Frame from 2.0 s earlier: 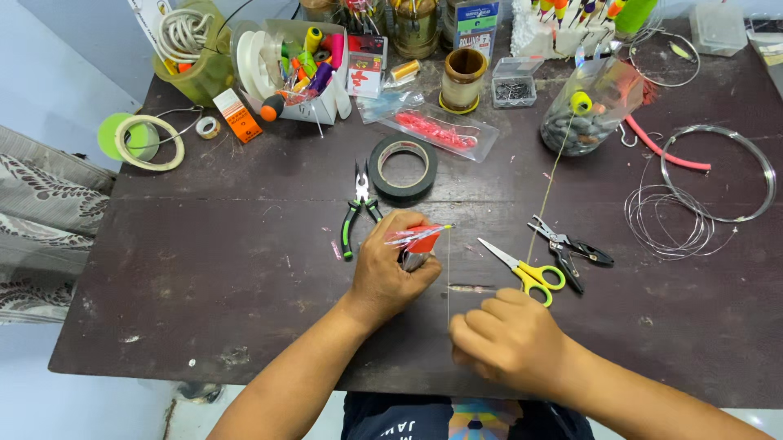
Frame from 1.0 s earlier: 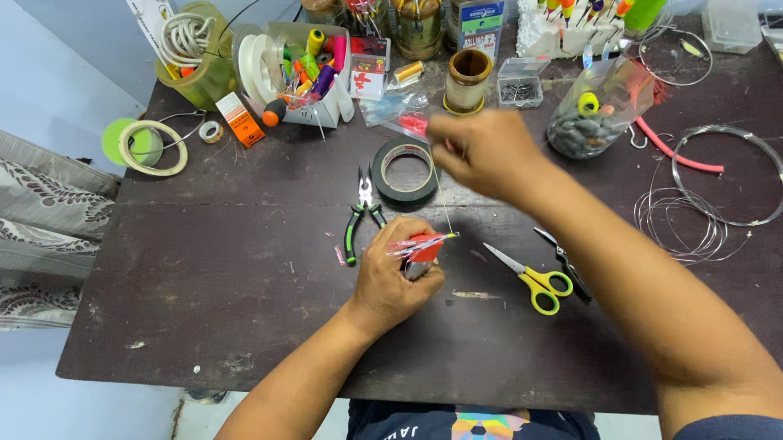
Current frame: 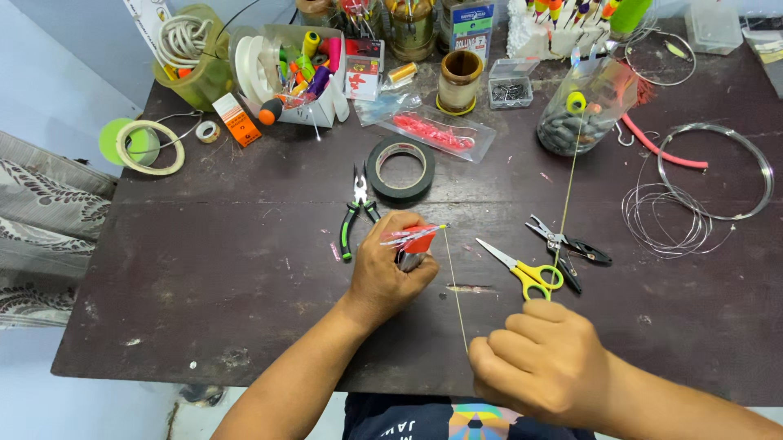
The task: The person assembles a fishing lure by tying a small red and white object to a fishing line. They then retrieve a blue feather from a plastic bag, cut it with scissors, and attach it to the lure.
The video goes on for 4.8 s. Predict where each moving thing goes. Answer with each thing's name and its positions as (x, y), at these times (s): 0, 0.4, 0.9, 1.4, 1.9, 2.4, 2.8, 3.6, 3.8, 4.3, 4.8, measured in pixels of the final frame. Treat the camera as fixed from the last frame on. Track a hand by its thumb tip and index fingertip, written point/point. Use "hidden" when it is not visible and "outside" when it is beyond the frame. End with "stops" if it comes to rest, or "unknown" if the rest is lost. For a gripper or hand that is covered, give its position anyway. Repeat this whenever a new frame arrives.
yellow tying thread: (566, 202) (565, 124) (525, 151) (545, 193) (566, 144) (440, 212) (544, 191) (457, 198) (437, 199) (519, 169) (548, 192)
right hand: (471, 362)/(485, 354) (485, 182)/(512, 217) (445, 197)/(438, 189) (468, 343)/(486, 344) (477, 237)/(500, 248) (437, 157)/(439, 158) (466, 298)/(458, 287) (440, 142)/(466, 168) (418, 128)/(442, 126) (447, 235)/(435, 221) (451, 321)/(467, 325)

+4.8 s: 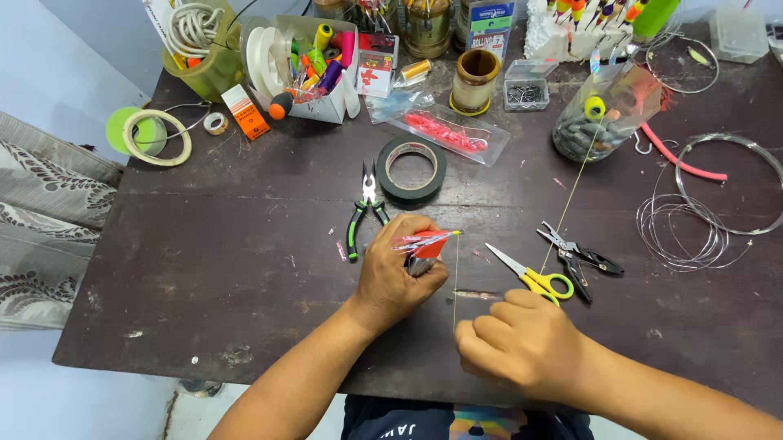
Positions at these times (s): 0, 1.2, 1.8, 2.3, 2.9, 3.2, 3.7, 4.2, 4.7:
pink and white tinsel lure: (427, 240) (418, 234) (400, 242) (404, 245) (403, 242) (414, 201) (410, 221) (392, 216) (402, 223)
grey clamp with red jaws: (425, 252) (421, 244) (404, 251) (407, 257) (401, 251) (414, 211) (410, 232) (424, 225) (404, 231)
yellow tying thread: (566, 203) (543, 193) (537, 206) (537, 201) (540, 199) (549, 183) (533, 192) stops
yellow-handled scissors: (531, 276) (531, 276) (531, 276) (531, 276) (531, 276) (531, 276) (531, 276) (554, 262) (583, 258)
left hand: (432, 262)/(436, 236) (447, 251)/(432, 224) (414, 248)/(409, 221) (427, 252)/(418, 216) (426, 222)/(436, 222) (446, 176)/(451, 183) (438, 196)/(443, 205) (417, 187)/(424, 193) (427, 198)/(435, 205)
right hand: (460, 332)/(476, 337) (451, 283)/(446, 271) (438, 308)/(425, 315) (439, 315)/(441, 327) (445, 305)/(446, 316) (459, 268)/(463, 281) (570, 218)/(569, 169) (543, 289)/(544, 281) (464, 314)/(471, 257)

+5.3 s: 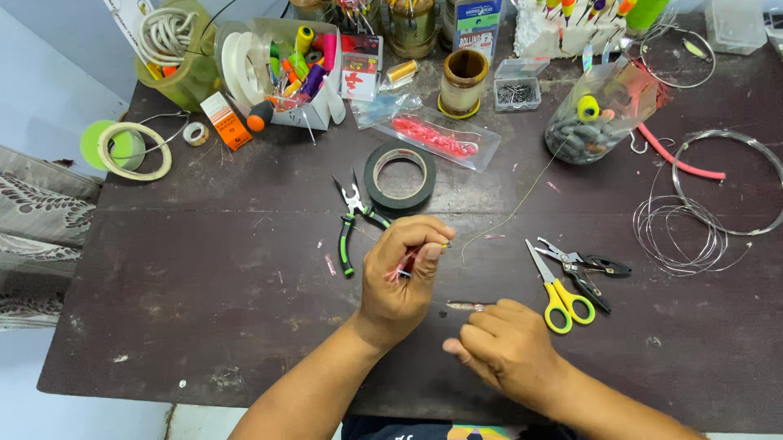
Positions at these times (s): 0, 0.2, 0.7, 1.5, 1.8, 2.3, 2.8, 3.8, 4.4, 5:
pink and white tinsel lure: (409, 263) (408, 263) (414, 267) (415, 266) (414, 265) (415, 268) (410, 271) (415, 268) (415, 272) (389, 254)
grey clamp with red jaws: (407, 268) (407, 269) (414, 274) (416, 274) (414, 273) (415, 275) (413, 276) (414, 275) (418, 265) (421, 256)
yellow tying thread: (520, 204) (520, 204) (534, 199) (543, 191) (542, 195) (547, 206) (517, 192) (513, 180) (531, 194) (528, 188)
left hand: (433, 248)/(443, 243) (433, 247)/(442, 243) (446, 243)/(452, 245) (445, 242)/(453, 246) (447, 243)/(452, 247) (447, 249)/(453, 245) (446, 244)/(451, 245) (445, 247)/(455, 244) (449, 249)/(457, 250) (417, 233)/(427, 235)
right hand: (446, 341)/(483, 350) (458, 330)/(443, 322) (476, 239)/(451, 221) (508, 241)/(486, 247) (513, 240)/(491, 248) (479, 270)/(462, 275) (468, 260)/(475, 290) (451, 227)/(449, 242) (479, 233)/(468, 244) (459, 262)/(453, 222)

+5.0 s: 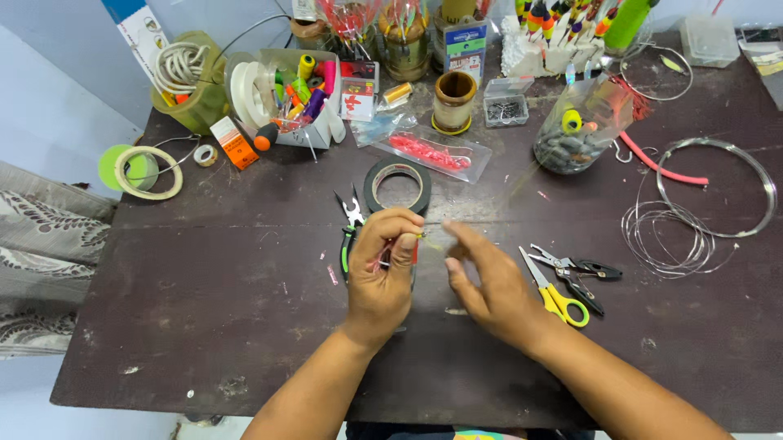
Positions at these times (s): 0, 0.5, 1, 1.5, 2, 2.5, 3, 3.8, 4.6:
pink and white tinsel lure: (384, 253) (362, 249) (351, 243) (379, 249) (403, 263) (403, 263) (404, 261) (406, 263) (409, 267)
grey clamp with red jaws: (414, 254) (396, 253) (385, 247) (379, 256) hidden hidden hidden hidden hidden
yellow tying thread: (514, 193) (527, 210) (547, 204) (527, 213) (526, 189) (523, 196) (521, 194) (520, 193) (507, 191)
left hand: (409, 233)/(419, 235) (387, 221)/(398, 224) (371, 214)/(382, 216) (402, 227)/(413, 226) (432, 240)/(440, 241) (431, 239)/(439, 239) (433, 242)/(439, 234) (432, 243)/(443, 239) (437, 243)/(446, 240)
right hand: (452, 265)/(446, 227) (463, 283)/(452, 275) (503, 289)/(494, 279) (610, 204)/(597, 186) (449, 253)/(449, 233) (454, 259)/(452, 255) (450, 257)/(449, 248) (454, 252)/(451, 243) (477, 222)/(450, 207)

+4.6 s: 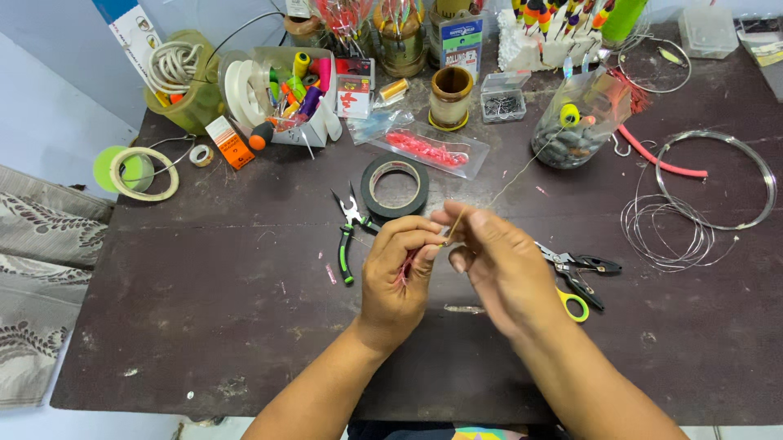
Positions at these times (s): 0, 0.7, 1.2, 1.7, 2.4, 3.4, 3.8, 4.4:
pink and white tinsel lure: (406, 265) (402, 265) (402, 266) (403, 264) (405, 264) (392, 263) (389, 260) (385, 256)
yellow tying thread: (505, 187) (505, 197) (491, 192) (502, 178) (505, 180) (511, 189) (524, 192) (534, 189)
left hand: (434, 241)/(444, 237) (426, 239)/(438, 236) (430, 242)/(438, 238) (432, 242)/(439, 239) (433, 243)/(442, 237) (417, 236)/(429, 237) (415, 237)/(426, 235) (411, 233)/(422, 232)
right hand: (475, 218)/(447, 204) (464, 252)/(443, 258) (446, 261)/(438, 286) (449, 225)/(464, 246) (448, 232)/(445, 251) (448, 251)/(430, 237) (449, 261)/(442, 250) (502, 236)/(502, 240)

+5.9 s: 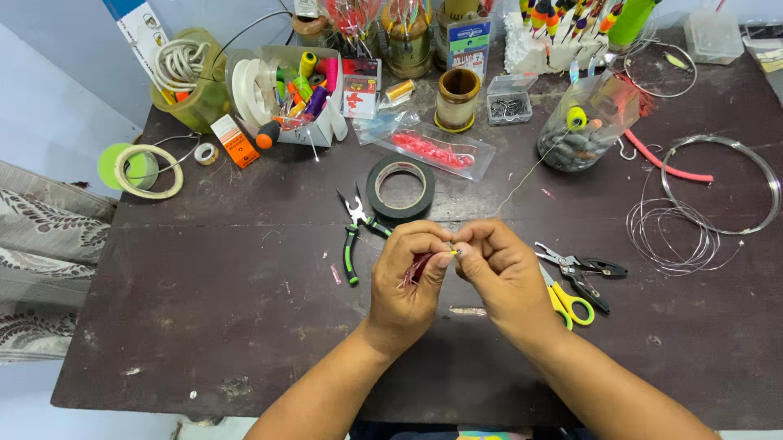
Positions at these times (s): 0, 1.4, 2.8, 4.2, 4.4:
pink and white tinsel lure: (420, 263) (438, 251) (445, 258) (460, 280) (462, 285)
grey clamp with red jaws: (416, 273) (436, 267) (440, 243) (455, 261) (454, 262)
yellow tying thread: (517, 186) (535, 186) (560, 162) (563, 196) (561, 197)
left hand: (447, 250)/(448, 249) (465, 280)/(435, 240) (469, 269)/(439, 224) (478, 291)/(457, 244) (477, 292)/(454, 244)
right hand: (457, 247)/(453, 241) (467, 242)/(465, 238) (527, 218)/(519, 209) (506, 266)/(500, 272) (502, 270)/(494, 276)

